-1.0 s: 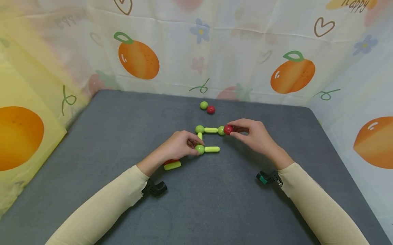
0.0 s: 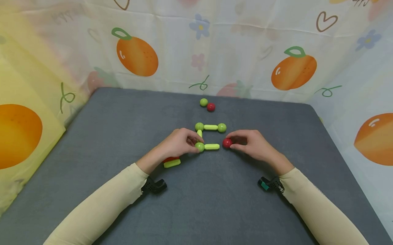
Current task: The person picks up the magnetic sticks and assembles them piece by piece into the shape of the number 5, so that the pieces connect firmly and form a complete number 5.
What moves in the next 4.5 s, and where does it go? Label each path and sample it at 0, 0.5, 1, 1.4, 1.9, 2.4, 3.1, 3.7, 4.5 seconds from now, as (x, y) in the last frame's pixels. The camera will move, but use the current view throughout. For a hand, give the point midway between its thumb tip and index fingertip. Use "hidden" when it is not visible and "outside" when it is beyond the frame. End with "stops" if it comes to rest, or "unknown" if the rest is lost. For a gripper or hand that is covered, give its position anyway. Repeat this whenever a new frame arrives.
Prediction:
yellow-green magnetic stick: (172, 163) (172, 163) (172, 163) (172, 163) (172, 163) (172, 163) (172, 163) (179, 169) (190, 167)
left hand: (198, 147) (198, 147) (198, 147) (198, 147) (199, 147) (198, 146) (173, 156) (178, 171) (188, 167)

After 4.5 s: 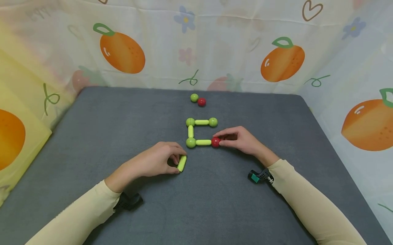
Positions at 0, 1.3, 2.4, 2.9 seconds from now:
yellow-green magnetic stick: (182, 163) (216, 151) stops
left hand: (179, 164) (214, 152) (216, 153) (217, 153)

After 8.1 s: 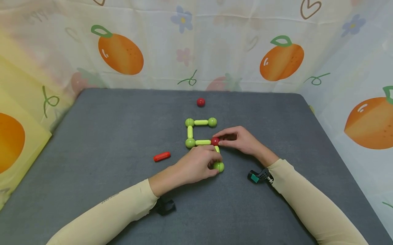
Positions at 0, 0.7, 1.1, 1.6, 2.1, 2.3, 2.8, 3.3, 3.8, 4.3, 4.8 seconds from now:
red magnetic stick: (162, 157) (162, 157) (162, 157) (162, 157) (162, 157) (164, 156) (177, 160) (192, 165) (200, 166) stops
left hand: (216, 168) (214, 168) (199, 152) (160, 147) (160, 158) (162, 158) (176, 161) (191, 167) (199, 169) stops
right hand: (212, 140) (212, 140) (217, 133) (224, 145) (218, 159) (215, 165) (214, 168) stops

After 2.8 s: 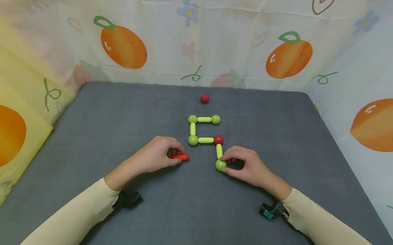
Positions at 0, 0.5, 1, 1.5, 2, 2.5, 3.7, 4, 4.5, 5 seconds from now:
red magnetic stick: (181, 157) (195, 163) (204, 164) stops
red magnetic ball: (204, 99) (204, 99) (204, 99) (204, 99) (204, 99) (204, 99) (206, 99) (205, 100) (201, 99) (185, 122)
left hand: (179, 159) (194, 165) (202, 167) (205, 167) (205, 167) (199, 138) (204, 99) (203, 100) (199, 102) (184, 125)

